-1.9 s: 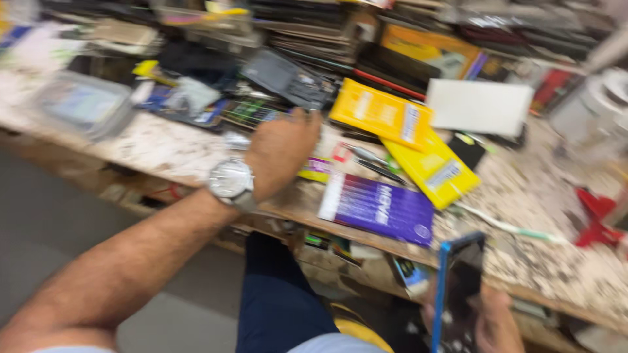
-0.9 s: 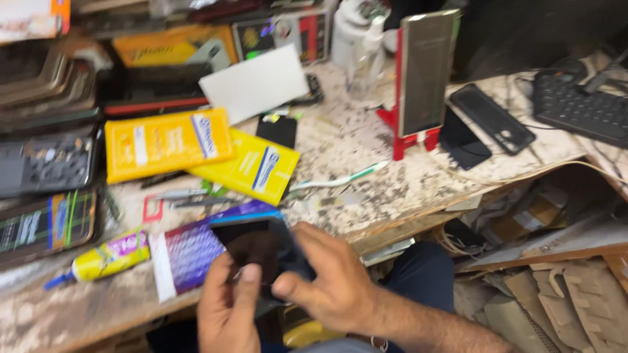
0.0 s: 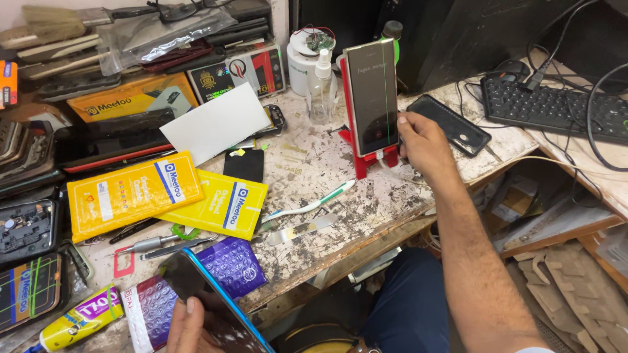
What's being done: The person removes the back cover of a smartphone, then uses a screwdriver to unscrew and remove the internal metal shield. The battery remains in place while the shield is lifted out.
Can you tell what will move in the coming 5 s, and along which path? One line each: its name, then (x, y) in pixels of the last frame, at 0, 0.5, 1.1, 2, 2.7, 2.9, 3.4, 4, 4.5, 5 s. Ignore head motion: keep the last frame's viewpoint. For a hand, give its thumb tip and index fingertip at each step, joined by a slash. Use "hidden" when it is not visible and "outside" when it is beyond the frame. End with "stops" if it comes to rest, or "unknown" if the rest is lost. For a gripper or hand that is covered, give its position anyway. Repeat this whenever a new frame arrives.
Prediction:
blue smartphone with cracked screen: (216, 304) (220, 301) (208, 271) (187, 287) (200, 295) (198, 297) (198, 306) (184, 309) (191, 321) (196, 321)
thin metal pry blade: hidden hidden hidden (293, 286) (288, 288) (288, 289) (276, 287) (273, 306) (270, 323) (275, 294)
phone with green-lined screen and red stand: (373, 98) (374, 101) (276, 178) stops
left hand: (192, 303)/(191, 281) (195, 298)/(201, 272) (193, 263)/(183, 232) (190, 287)/(139, 256) (211, 291)/(173, 260) (212, 294)/(181, 269) (210, 307)/(172, 279) (215, 307)/(193, 296) (179, 315)/(157, 302) (163, 320)/(146, 308)
right hand: (399, 118)/(390, 124) (400, 83)/(397, 85) (327, 242)/(325, 226) (280, 294)/(275, 284) (265, 292)/(260, 281) (264, 292)/(260, 281) (261, 300)/(259, 293) (236, 301)/(233, 297) (248, 314)/(243, 305) (259, 299)/(255, 288)

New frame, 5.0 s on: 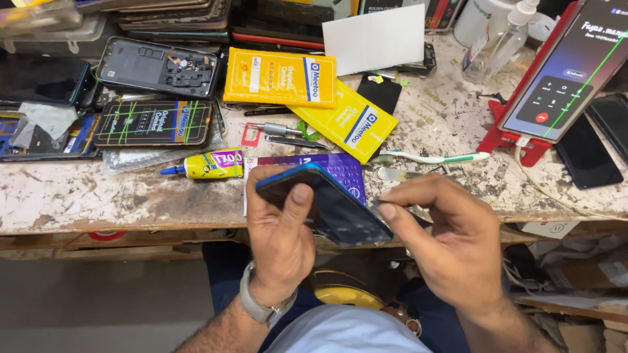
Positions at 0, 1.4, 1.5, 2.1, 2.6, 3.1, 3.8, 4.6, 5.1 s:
blue smartphone with cracked screen: (324, 204) (337, 176) (350, 174) (361, 172) (368, 172) (401, 179) (412, 137) (363, 139) (361, 151)
thin metal pry blade: (407, 216) (422, 174) (422, 173) (422, 168) (458, 170) (521, 163) (491, 166) (460, 169) (464, 184)
left hand: (301, 189)/(286, 173) (352, 184)/(333, 166) (364, 186)/(346, 167) (379, 185)/(358, 168) (388, 190)/(364, 165) (396, 206)/(393, 172) (405, 144)/(336, 80) (340, 114)/(361, 94) (348, 141)/(360, 103)
right hand: (388, 214)/(391, 201) (422, 185)/(428, 169) (425, 183)/(430, 167) (429, 181)/(428, 166) (425, 179)/(426, 165) (516, 176)/(516, 165) (467, 190)/(486, 181) (453, 182)/(468, 172) (461, 177)/(485, 180)

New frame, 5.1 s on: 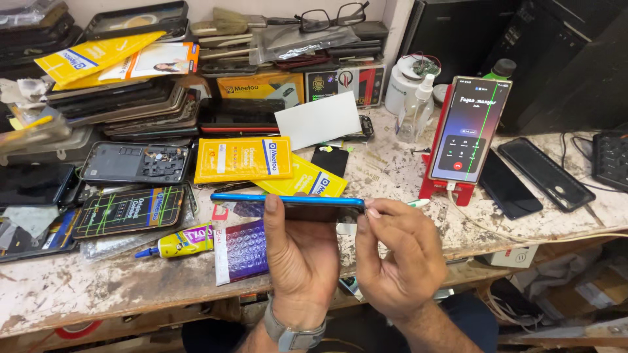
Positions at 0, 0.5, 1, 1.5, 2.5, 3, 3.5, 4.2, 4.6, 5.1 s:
blue smartphone with cracked screen: (289, 206) (275, 202) (277, 198) (272, 206) (268, 207) (262, 210) (253, 198) (263, 203) (265, 200) (269, 204)
thin metal pry blade: (365, 221) (372, 232) (346, 215) (333, 218) (307, 222) (290, 215) (293, 215) (301, 189) stops
left hand: (271, 200)/(287, 170) (276, 194)/(257, 165) (281, 193)/(255, 164) (298, 204)/(256, 179) (258, 205)/(247, 181) (267, 210)/(250, 191) (237, 192)/(234, 173) (250, 191)/(253, 177) (285, 211)/(255, 176) (292, 222)/(254, 175)
right hand: (362, 215)/(371, 215) (358, 230)/(359, 222) (360, 224)/(362, 216) (343, 228)/(340, 216) (336, 230)/(336, 220) (324, 223)/(323, 214) (330, 216)/(331, 209) (335, 202)/(332, 192) (321, 245)/(304, 218) (324, 247)/(310, 222)

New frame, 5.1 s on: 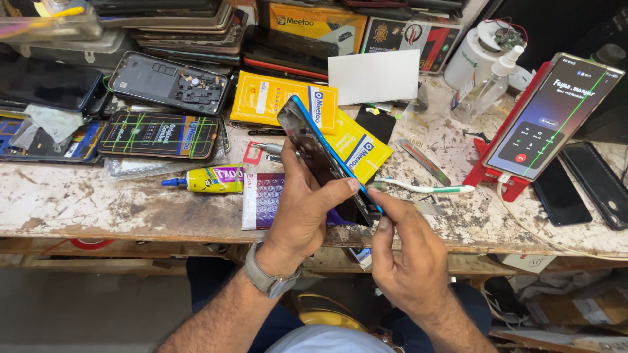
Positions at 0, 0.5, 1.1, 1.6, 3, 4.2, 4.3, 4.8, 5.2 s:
blue smartphone with cracked screen: (329, 162) (341, 174) (343, 188) (346, 196) (351, 200) (352, 199) (352, 199) (337, 198) (330, 194)
thin metal pry blade: (424, 162) (421, 150) (420, 145) (417, 156) (436, 127) (419, 217) (419, 216) (377, 192) (386, 215)
left hand: (352, 187)/(311, 125) (376, 204)/(319, 132) (354, 192)/(328, 149) (347, 189)/(338, 152) (353, 192)/(344, 155) (363, 201)/(353, 178) (363, 201)/(353, 179) (361, 206)/(352, 184) (342, 190)/(330, 163)
right hand: (383, 221)/(376, 192) (383, 176)/(383, 145) (408, 148)/(417, 138) (423, 146)/(429, 141) (432, 131)/(433, 124) (395, 198)/(401, 195) (395, 199)/(402, 195) (383, 206)/(391, 202) (391, 204)/(397, 202)

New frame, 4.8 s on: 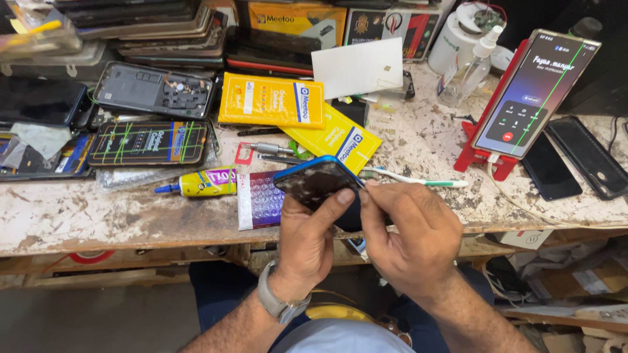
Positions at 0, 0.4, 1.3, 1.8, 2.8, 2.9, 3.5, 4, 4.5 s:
blue smartphone with cracked screen: (324, 191) (317, 188) (315, 164) (307, 163) (329, 141) (329, 143) (325, 146) (320, 151) (321, 149)
thin metal pry blade: (365, 183) (377, 205) (422, 140) stops
left hand: (347, 197)/(337, 177) (327, 183)/(314, 158) (326, 168)/(297, 127) (329, 177)/(286, 122) (348, 170)/(302, 77) (347, 172)/(303, 79) (333, 178)/(296, 87) (325, 186)/(298, 95) (327, 188)/(310, 99)
right hand: (367, 195)/(373, 190) (375, 192)/(381, 189) (365, 223)/(353, 192) (356, 224)/(353, 194) (361, 134)/(370, 88) (360, 132)/(367, 90) (362, 118)/(357, 100) (358, 119)/(354, 105) (357, 124)/(352, 111)

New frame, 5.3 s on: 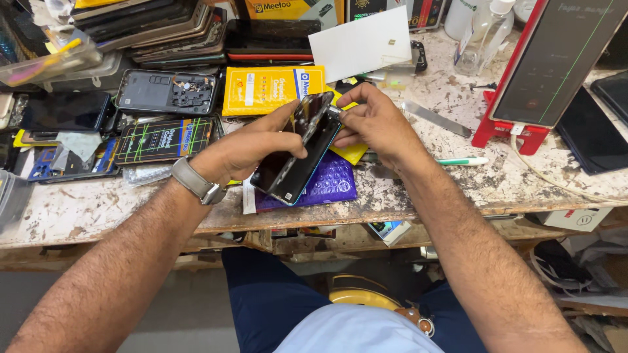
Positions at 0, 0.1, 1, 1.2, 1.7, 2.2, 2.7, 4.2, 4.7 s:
blue smartphone with cracked screen: (294, 140) (296, 140) (271, 137) (264, 133) (209, 132) (229, 159) (195, 169) (199, 200) (223, 198)
blue phone back cover: (304, 163) (305, 162) (306, 162) (303, 160) (290, 155) (300, 153) (282, 159) stops
small silver screwdriver: (249, 142) (249, 142) (249, 142) (249, 142) (249, 142) (249, 142) (249, 142) (258, 80) (258, 163)
left hand: (301, 150)/(307, 108) (297, 145)/(311, 110) (276, 139)/(291, 124) (265, 135)/(282, 118) (205, 140)/(229, 108) (215, 160)/(246, 117) (132, 147)/(209, 125) (165, 175)/(212, 150) (183, 165)/(239, 147)
right hand: (343, 113)/(342, 105) (343, 113)/(341, 105) (341, 118)/(339, 109) (339, 119)/(339, 110) (332, 126)/(336, 117) (326, 143)/(334, 136) (354, 159)/(350, 144) (259, 89)/(265, 77) (266, 167)/(263, 152)

